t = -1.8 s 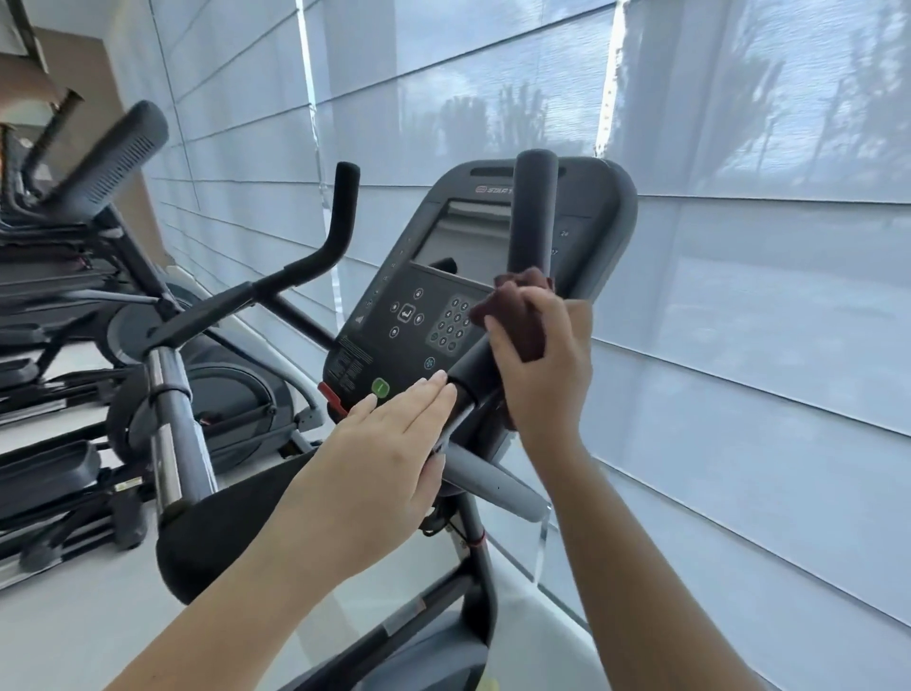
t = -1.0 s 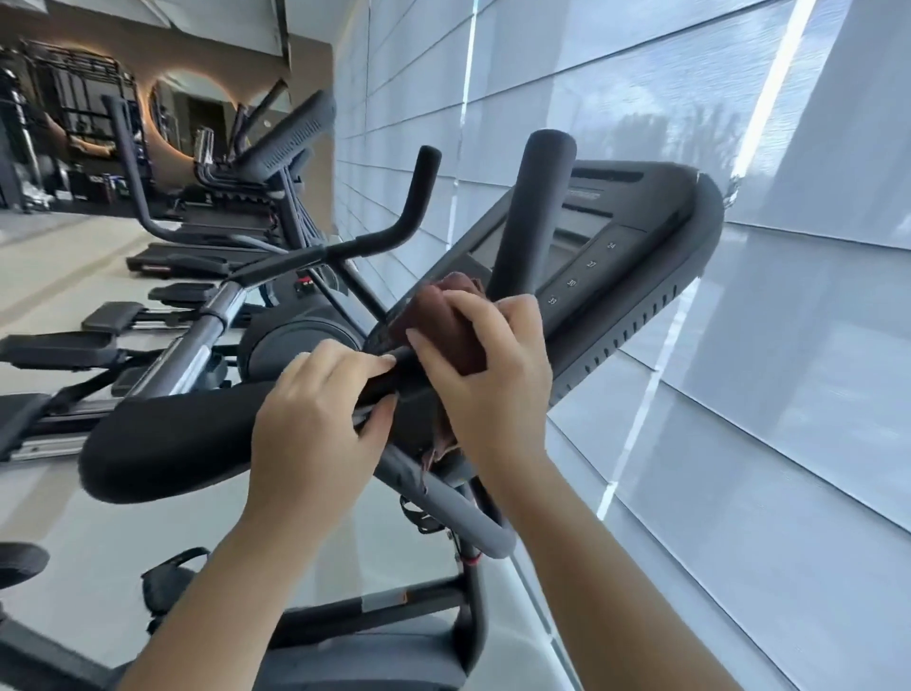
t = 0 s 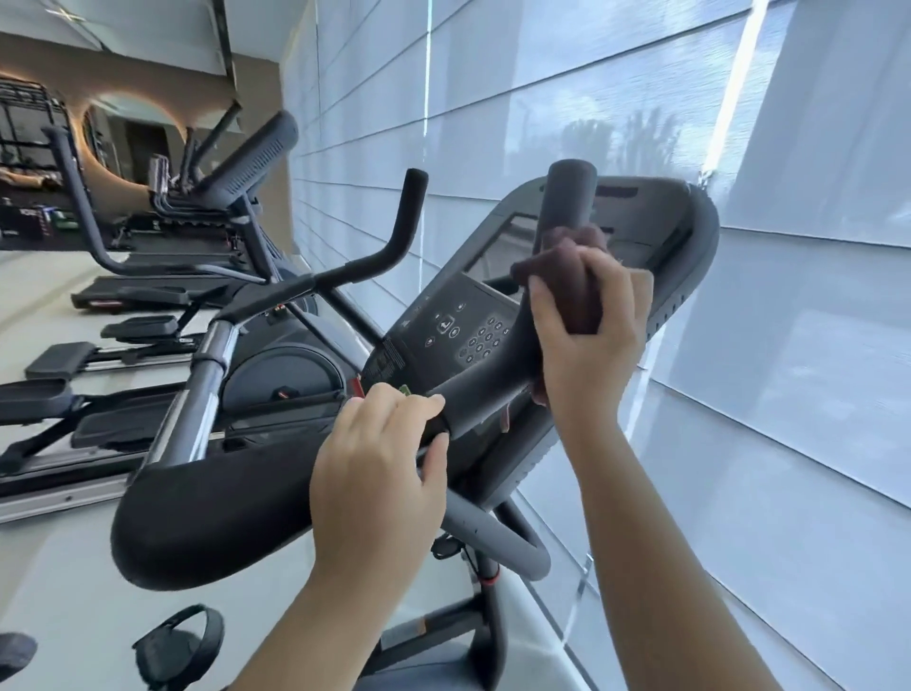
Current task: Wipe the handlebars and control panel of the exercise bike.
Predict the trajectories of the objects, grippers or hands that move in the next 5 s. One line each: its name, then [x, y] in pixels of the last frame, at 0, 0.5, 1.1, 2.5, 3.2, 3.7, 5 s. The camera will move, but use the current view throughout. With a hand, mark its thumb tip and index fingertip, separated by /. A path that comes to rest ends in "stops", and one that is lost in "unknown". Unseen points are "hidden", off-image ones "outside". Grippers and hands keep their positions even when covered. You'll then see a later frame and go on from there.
brown cleaning cloth: [567, 282] [538, 330] [503, 351] [489, 333] [492, 286] [517, 336] [282, 504]
left hand: [433, 446]/[434, 409] [410, 422]/[442, 371] [401, 453]/[438, 404] [316, 441]/[382, 427] [317, 439]/[380, 422] [318, 430]/[374, 414] [173, 491]/[235, 481]
right hand: [534, 284]/[563, 257] [514, 317]/[547, 305] [485, 331]/[509, 321] [473, 345]/[482, 305] [477, 302]/[494, 266] [476, 338]/[502, 324] [282, 459]/[297, 410]

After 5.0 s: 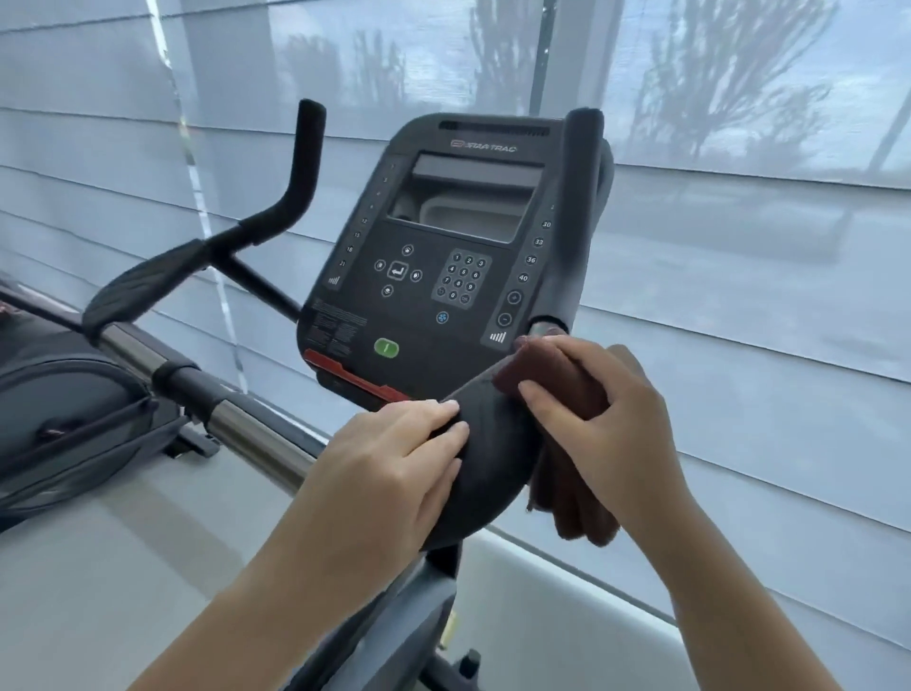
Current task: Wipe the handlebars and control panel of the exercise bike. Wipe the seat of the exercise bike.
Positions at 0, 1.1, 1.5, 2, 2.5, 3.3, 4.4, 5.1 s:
brown cleaning cloth: [561, 413] outside hidden outside outside outside outside outside
left hand: [452, 452]/[457, 433] outside unknown
right hand: [523, 389]/[527, 344] outside unknown

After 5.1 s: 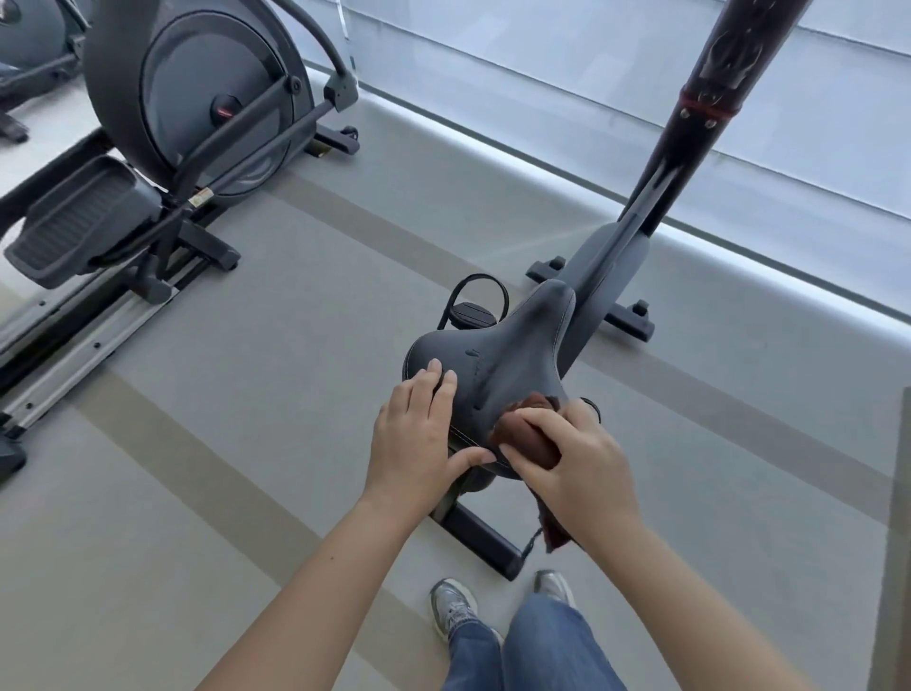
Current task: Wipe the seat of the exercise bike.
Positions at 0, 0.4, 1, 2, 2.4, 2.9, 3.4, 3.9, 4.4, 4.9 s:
brown cleaning cloth: [530, 442] [522, 445] [501, 384] [433, 399] [440, 400] [504, 427] [566, 405] [581, 387] [589, 412] [592, 476]
left hand: [483, 466]/[441, 389] [485, 449]/[444, 372] [425, 420]/[423, 376] [353, 393]/[355, 360] [347, 394]/[351, 359] [425, 440]/[447, 378] [499, 436]/[533, 341] [514, 439]/[539, 351] stops
right hand: [504, 448]/[512, 422] [496, 461]/[506, 430] [461, 359]/[479, 340] [381, 391]/[399, 378] [387, 384]/[406, 370] [484, 403]/[500, 380] [546, 367]/[559, 342] [564, 366]/[571, 349] [566, 386]/[570, 372] [580, 440]/[592, 425]

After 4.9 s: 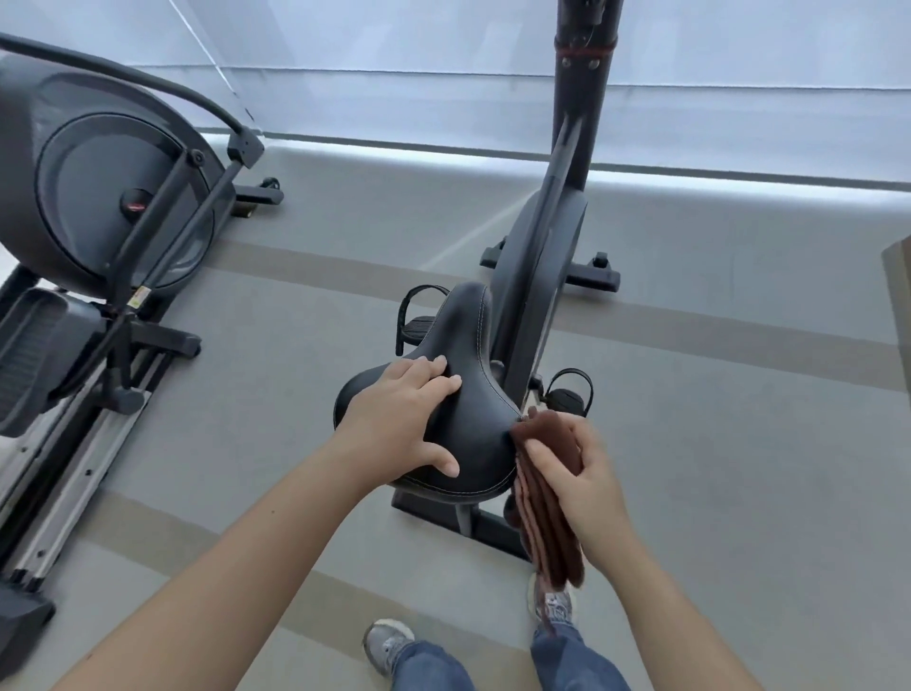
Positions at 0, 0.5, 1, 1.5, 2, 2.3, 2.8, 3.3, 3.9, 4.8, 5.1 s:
brown cleaning cloth: [547, 477] [497, 507] [523, 463] [508, 480] [482, 486] [396, 445] [365, 456] [339, 442] [376, 418] [406, 363] [413, 370]
left hand: [461, 463]/[463, 364] [467, 450]/[463, 362] [454, 447]/[464, 368] [434, 439]/[451, 383] [404, 413]/[452, 377] [388, 402]/[426, 375] [390, 401]/[430, 373] [388, 388]/[436, 378] [403, 349]/[437, 347] [403, 261]/[427, 255] [396, 259]/[420, 253]
right hand: [525, 443]/[532, 423] [509, 460]/[525, 453] [540, 414]/[547, 422] [536, 442]/[551, 451] [512, 468]/[534, 494] [412, 431]/[438, 458] [390, 442]/[417, 473] [362, 455]/[372, 485] [396, 391]/[403, 415] [410, 329]/[432, 323] [407, 347]/[434, 334]

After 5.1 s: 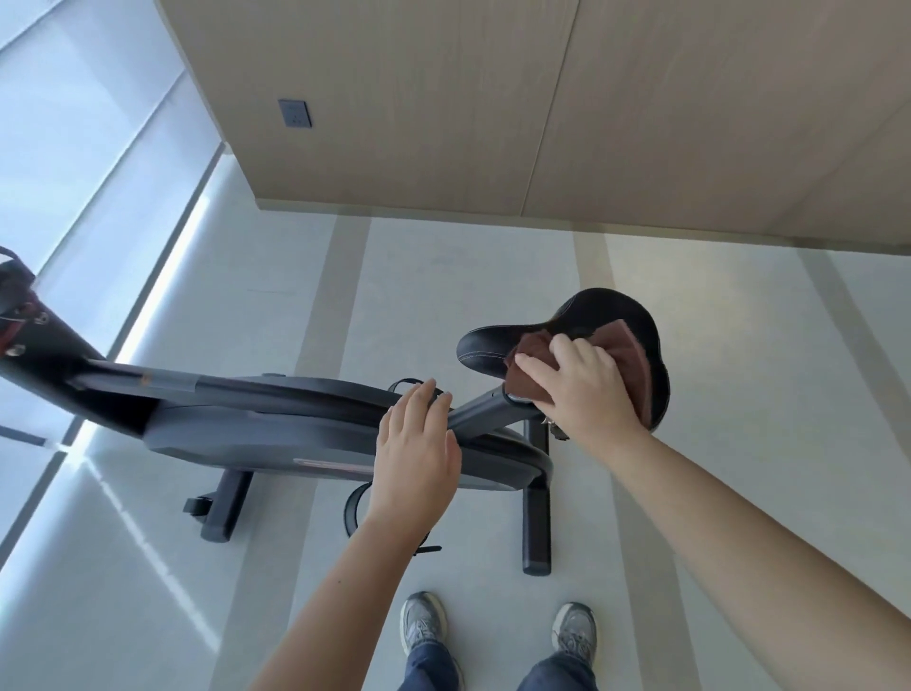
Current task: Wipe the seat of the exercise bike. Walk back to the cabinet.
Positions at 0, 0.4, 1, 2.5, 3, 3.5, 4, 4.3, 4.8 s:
brown cleaning cloth: [576, 370] [622, 424] [849, 516] outside outside hidden hidden hidden hidden
left hand: [440, 442]/[441, 403] [519, 429]/[525, 390] [705, 482]/[721, 443] outside outside unknown
right hand: [540, 403]/[535, 363] [595, 437]/[612, 400] [822, 490]/[860, 448] outside unknown

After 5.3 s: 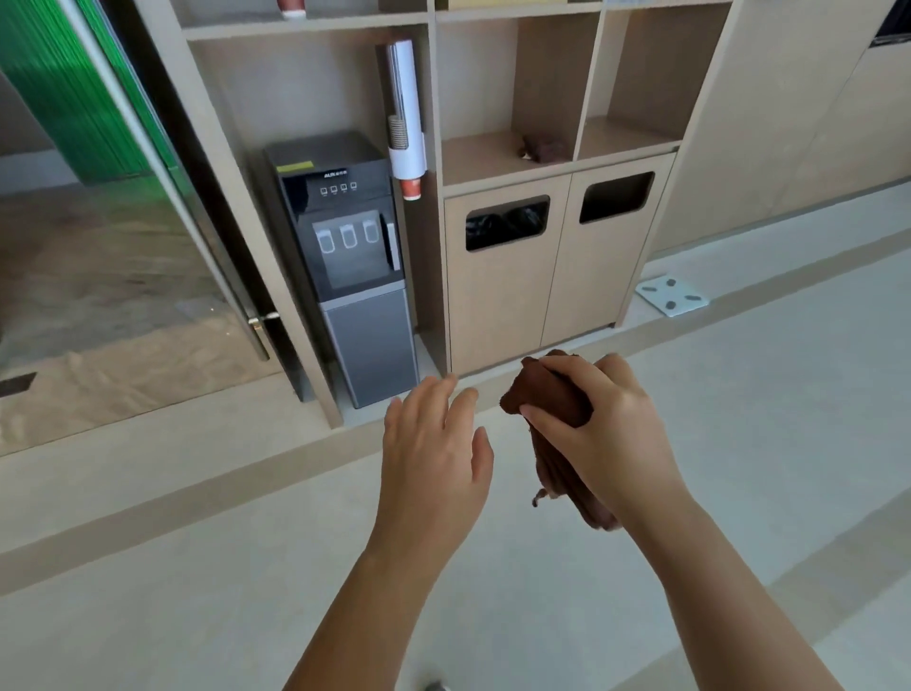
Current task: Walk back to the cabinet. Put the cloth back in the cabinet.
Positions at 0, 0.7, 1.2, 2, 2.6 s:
brown cleaning cloth: [552, 420] [487, 160] [368, 97] outside [228, 16]
left hand: [479, 432]/[468, 392] [449, 185]/[441, 166] [331, 97]/[323, 79] outside outside
right hand: [526, 406]/[533, 357] [469, 153]/[470, 129] [346, 80]/[346, 60] outside outside

